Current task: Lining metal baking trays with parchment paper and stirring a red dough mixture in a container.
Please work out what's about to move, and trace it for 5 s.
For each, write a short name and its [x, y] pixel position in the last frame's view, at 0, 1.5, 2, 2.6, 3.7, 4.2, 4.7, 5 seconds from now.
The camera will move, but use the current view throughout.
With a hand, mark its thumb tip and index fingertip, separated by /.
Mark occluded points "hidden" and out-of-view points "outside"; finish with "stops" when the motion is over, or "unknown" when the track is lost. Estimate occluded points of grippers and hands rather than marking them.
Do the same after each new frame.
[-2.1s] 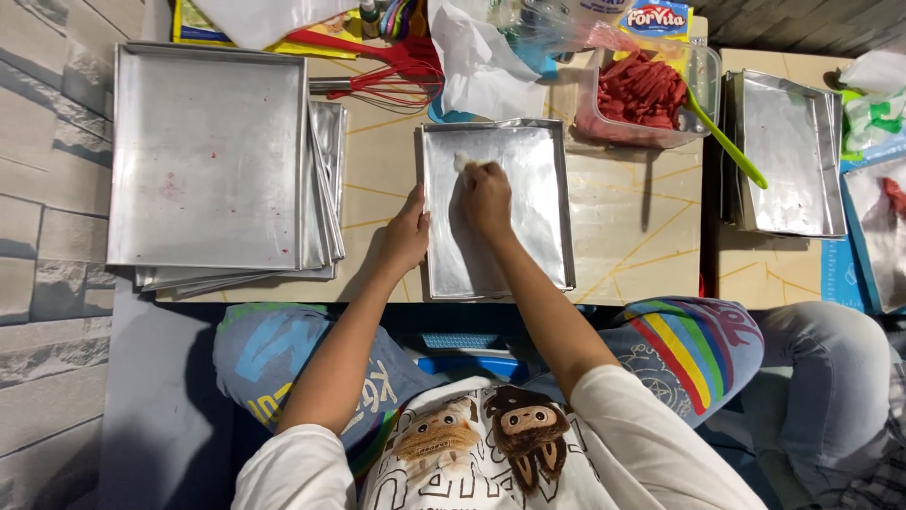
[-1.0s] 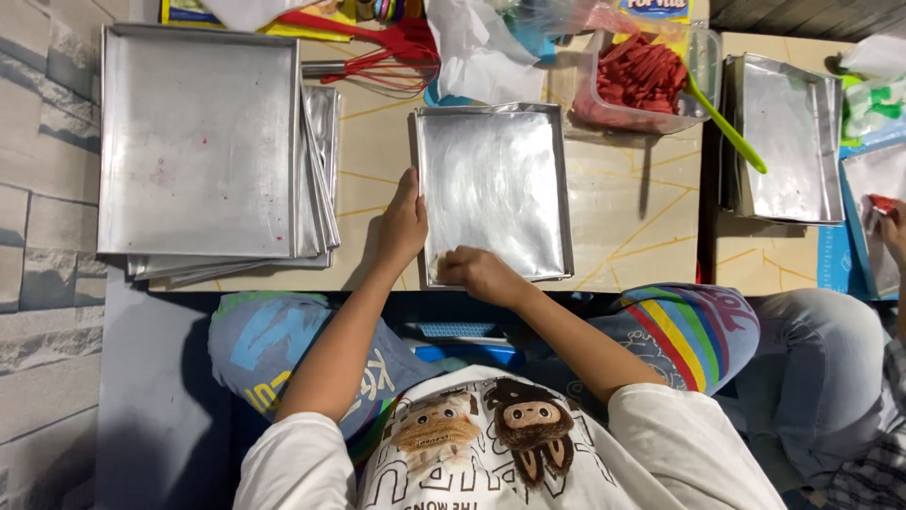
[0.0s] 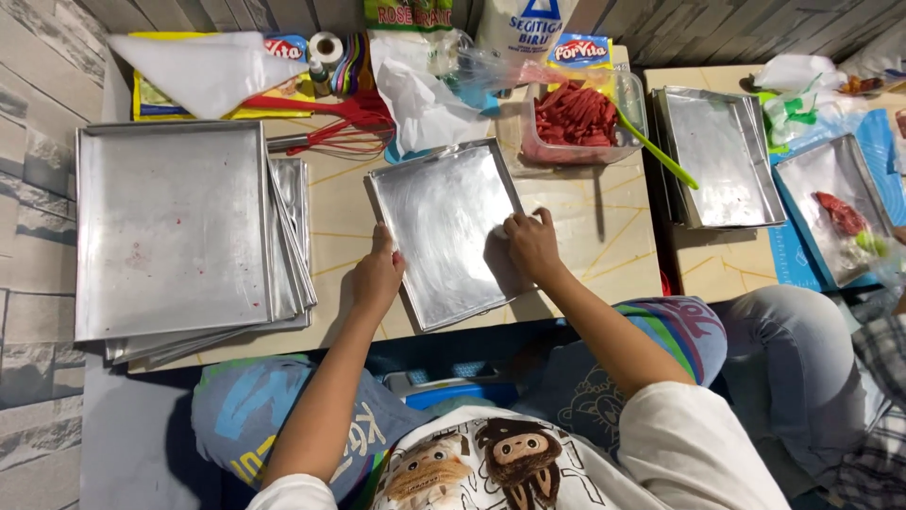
small square metal baking tray: [453, 235] [458, 236] [457, 236] [438, 242] [395, 247] [385, 242] [378, 239] [379, 238]
crumpled greasy tissue wad: [501, 231] [416, 220] [451, 283] [498, 222] [496, 147] stops
left hand: [398, 257]/[384, 226] [394, 258]/[382, 227] [394, 256]/[382, 226] [370, 255]/[361, 227] [376, 262]/[380, 231] [483, 308]/[490, 284] [486, 304]/[484, 276] [485, 307]/[481, 277]
right hand: [515, 231]/[509, 230] [417, 226]/[410, 229] [458, 291]/[448, 288] [504, 218]/[504, 207] [637, 170]/[634, 171] [615, 140]/[609, 139] [615, 137]/[616, 133] [641, 139]/[642, 133]

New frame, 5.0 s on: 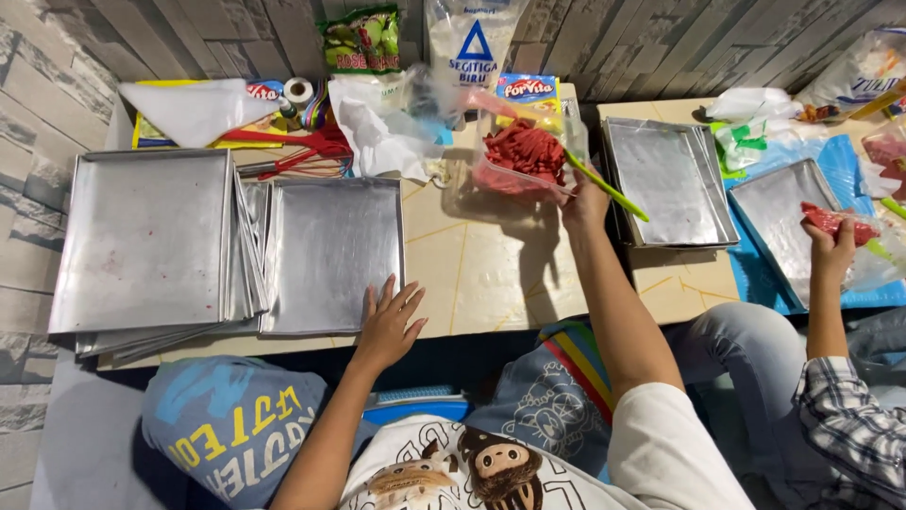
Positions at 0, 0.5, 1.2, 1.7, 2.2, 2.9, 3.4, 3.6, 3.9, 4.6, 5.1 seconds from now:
clear plastic container of red dough: [525, 154] [487, 245] [464, 275] [461, 271] [456, 266] stops
lime green spatula: [602, 181] [567, 262] [537, 292] [532, 289] [524, 250] [481, 206] [485, 218] [475, 221] [475, 218] [490, 215] [477, 220]
clear piping bag with red residue: [464, 99] [464, 99] [395, 224] [286, 232] [299, 268] stops
left hand: [425, 320]/[424, 291] [399, 294]/[396, 269] [417, 239]/[419, 235] [298, 214]/[297, 207] [338, 253]/[329, 235] [407, 289]/[395, 252] [410, 286]/[393, 240] [406, 289]/[394, 240] [415, 292]/[398, 244] [434, 309]/[404, 247] [435, 308]/[401, 247]
right hand: [581, 166]/[586, 161] [544, 275]/[550, 238] [513, 307]/[520, 271] [510, 286]/[519, 268] [534, 249]/[538, 231] [499, 200]/[496, 202] [513, 227]/[512, 227] [493, 227]/[492, 230] [496, 212]/[489, 219] [545, 229]/[527, 223] [515, 224]/[506, 224]

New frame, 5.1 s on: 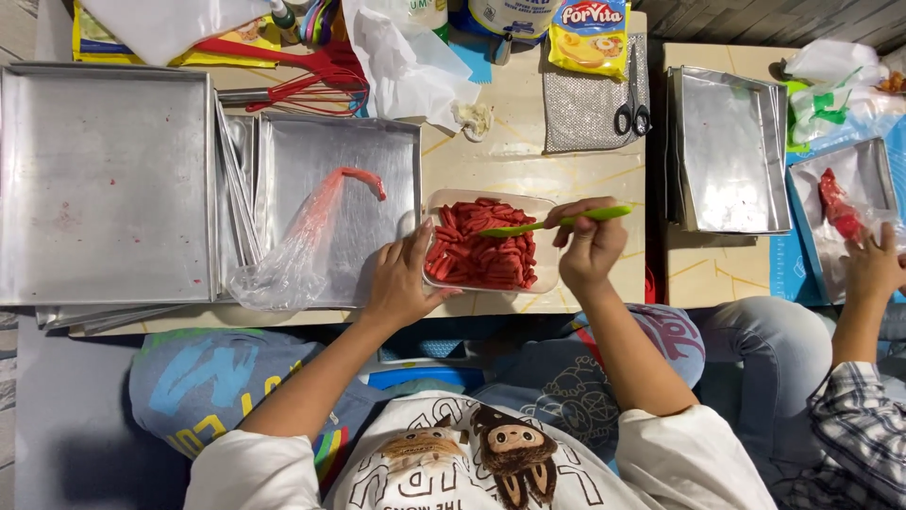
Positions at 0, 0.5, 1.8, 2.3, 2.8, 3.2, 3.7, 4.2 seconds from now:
lime green spatula: [552, 222] [476, 273] [488, 227] [539, 238] [527, 212] [535, 215] [601, 219] [554, 206]
right hand: [589, 221]/[569, 213] [459, 295]/[455, 280] [487, 252]/[469, 241] [584, 244]/[545, 239] [557, 206]/[528, 204] [570, 194]/[543, 203] [663, 231]/[613, 223] [593, 212]/[566, 207]

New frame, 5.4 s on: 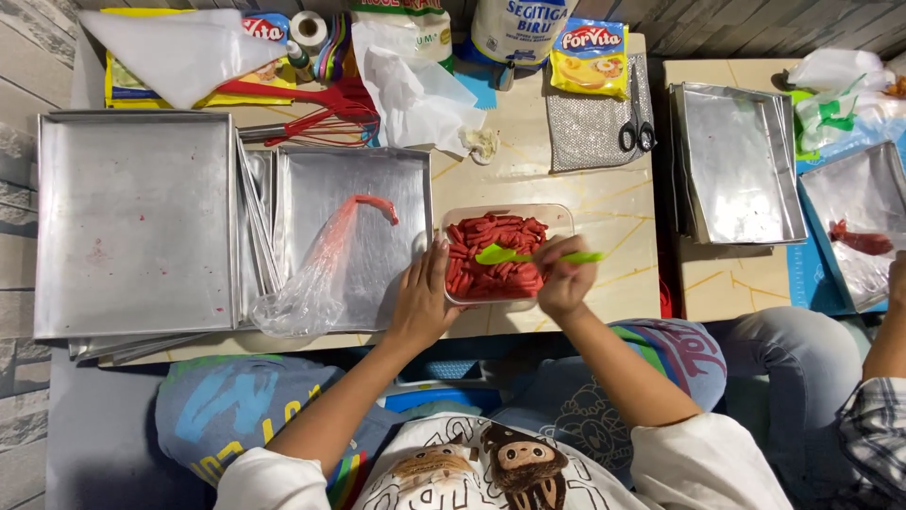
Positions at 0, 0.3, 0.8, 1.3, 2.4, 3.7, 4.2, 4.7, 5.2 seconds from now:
lime green spatula: [538, 256] [522, 243] [552, 242] [538, 259] [503, 281] [490, 281] [525, 250] [573, 238] [507, 319]
right hand: [575, 270]/[545, 260] [554, 244]/[528, 239] [590, 228]/[571, 234] [550, 259]/[540, 258] [514, 320]/[506, 311] [502, 309]/[496, 305] [557, 262]/[536, 265] [574, 235]/[563, 243] [489, 356]/[489, 350]

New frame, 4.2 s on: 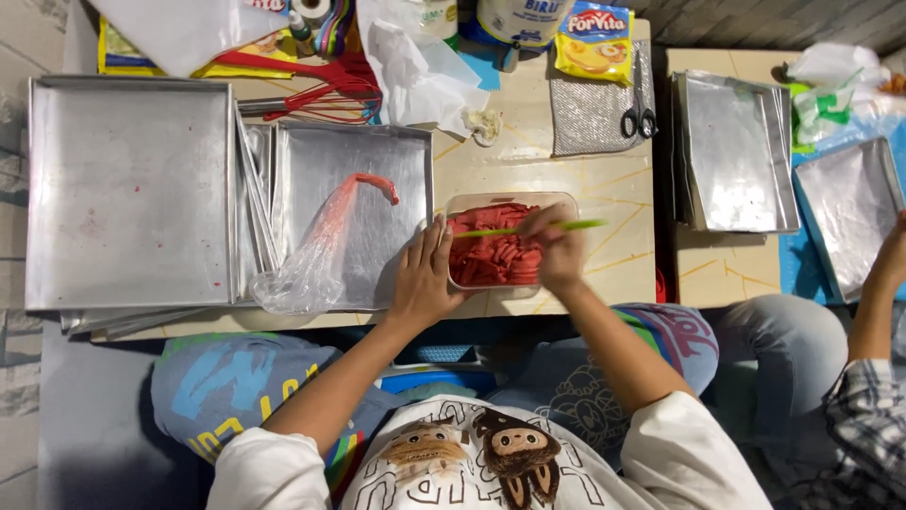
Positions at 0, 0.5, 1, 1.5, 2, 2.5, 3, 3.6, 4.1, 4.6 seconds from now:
clear plastic container of red dough: [510, 242] [509, 240] [509, 241] [506, 238] [507, 236] [509, 237] [496, 235] stops
lime green spatula: [527, 229] [575, 218] [508, 297] [580, 203] [585, 202] [620, 189] [521, 248] [591, 256] [579, 265] [545, 258]
left hand: [482, 289]/[451, 226] [478, 290]/[452, 225] [483, 290]/[451, 227] [482, 286]/[451, 226] [478, 285]/[450, 224] [480, 285]/[450, 223] [463, 288]/[435, 225] [467, 290]/[433, 225] [472, 287]/[436, 221] [448, 268]/[425, 215]
right hand: [559, 241]/[537, 245] [577, 214]/[564, 223] [491, 333]/[490, 328] [609, 196]/[581, 205] [603, 195]/[582, 196] [663, 169]/[640, 174] [531, 259]/[514, 272] [602, 267]/[596, 260] [610, 291]/[599, 271] [575, 299]/[561, 281]

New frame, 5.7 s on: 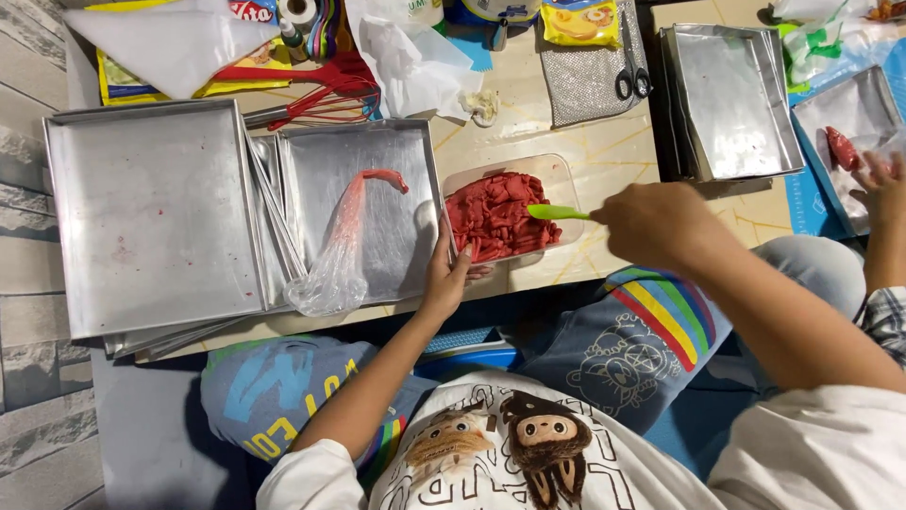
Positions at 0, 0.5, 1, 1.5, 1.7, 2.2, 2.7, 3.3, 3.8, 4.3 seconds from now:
lime green spatula: [587, 215] [563, 225] [539, 234] [528, 221] [536, 223] [519, 241] [523, 218] [513, 238] [623, 196] [546, 222]
left hand: [470, 246]/[442, 211] [465, 246]/[438, 212] [469, 245]/[439, 210] [476, 251]/[462, 209] [462, 236]/[443, 213] stops
right hand: [620, 226]/[614, 230] [552, 201]/[556, 209] [572, 253]/[574, 256] [551, 208]/[553, 207] [569, 235]/[571, 235] [542, 245]/[553, 252] [553, 231]/[559, 239] [546, 256]/[545, 257] [660, 211]/[635, 202] [556, 250]/[557, 259]

